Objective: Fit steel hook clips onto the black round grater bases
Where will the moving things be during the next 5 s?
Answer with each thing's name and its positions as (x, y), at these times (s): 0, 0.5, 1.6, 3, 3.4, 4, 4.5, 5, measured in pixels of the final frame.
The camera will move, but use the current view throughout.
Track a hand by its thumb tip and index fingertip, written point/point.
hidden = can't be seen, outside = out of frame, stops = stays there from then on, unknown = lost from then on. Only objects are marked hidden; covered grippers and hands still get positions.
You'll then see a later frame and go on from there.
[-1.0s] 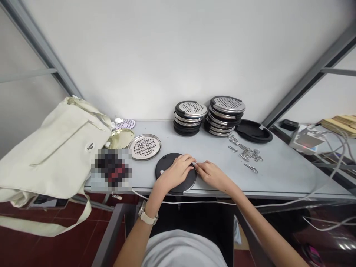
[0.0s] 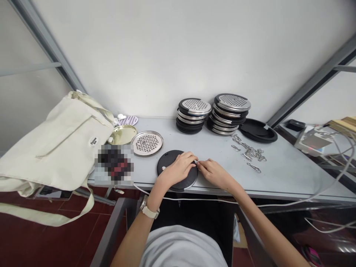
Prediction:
left hand: (194, 164)/(201, 163) (194, 164)/(200, 163) (192, 165)/(190, 163) (192, 164)/(190, 163) (192, 164)/(189, 163) (192, 165)/(189, 164) (193, 164)/(196, 160) (193, 165)/(198, 160)

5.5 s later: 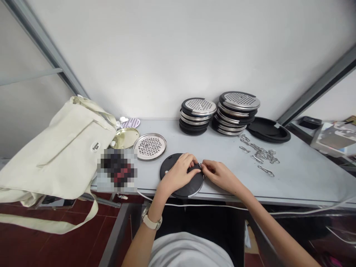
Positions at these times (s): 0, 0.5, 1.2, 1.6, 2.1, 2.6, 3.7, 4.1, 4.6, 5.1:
right hand: (202, 166)/(207, 174) (203, 167)/(205, 171) (198, 161)/(202, 170) (199, 162)/(200, 171) (200, 163)/(200, 170) (200, 162)/(200, 172) (202, 165)/(203, 173) stops

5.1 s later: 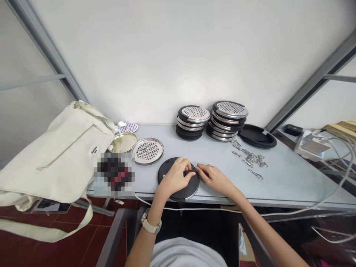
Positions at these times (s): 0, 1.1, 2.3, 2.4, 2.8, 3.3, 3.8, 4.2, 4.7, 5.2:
left hand: (194, 173)/(192, 172) (194, 173)/(192, 172) (194, 172)/(200, 170) (195, 172)/(199, 170) (195, 173)/(200, 169) (195, 173)/(201, 169) (195, 173)/(197, 167) (196, 174)/(195, 169) (195, 173)/(191, 171) (194, 172)/(191, 171)

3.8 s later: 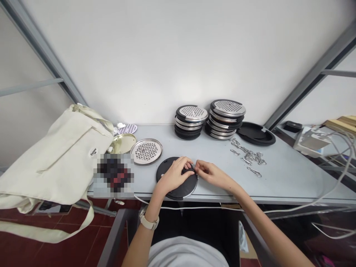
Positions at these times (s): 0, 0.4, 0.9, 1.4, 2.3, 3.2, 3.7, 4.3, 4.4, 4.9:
right hand: (196, 169)/(200, 174) (196, 168)/(200, 174) (193, 165)/(198, 173) (194, 165)/(196, 174) (194, 166)/(194, 173) (194, 165)/(192, 171) (197, 167)/(198, 175) (194, 165)/(195, 173) (194, 165)/(195, 174) (194, 165)/(198, 175)

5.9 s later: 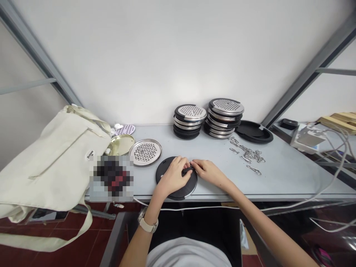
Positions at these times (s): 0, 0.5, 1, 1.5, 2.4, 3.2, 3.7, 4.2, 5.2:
right hand: (193, 162)/(194, 171) (194, 165)/(194, 173) (194, 166)/(194, 174) (193, 167)/(196, 176) (196, 166)/(201, 175) (196, 164)/(200, 172) (195, 164)/(200, 172) (195, 164)/(201, 173) (195, 164)/(197, 173)

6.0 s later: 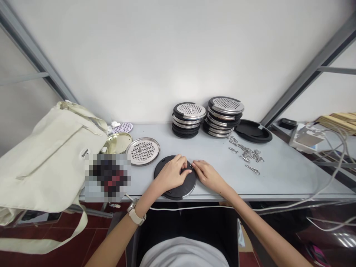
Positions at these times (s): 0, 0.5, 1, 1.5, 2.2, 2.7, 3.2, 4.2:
left hand: (189, 170)/(187, 170) (190, 171)/(186, 170) (189, 172)/(186, 170) (190, 171)/(186, 170) (190, 170)/(187, 170) (190, 170)/(187, 169) (190, 170)/(194, 164) (190, 170)/(195, 165)

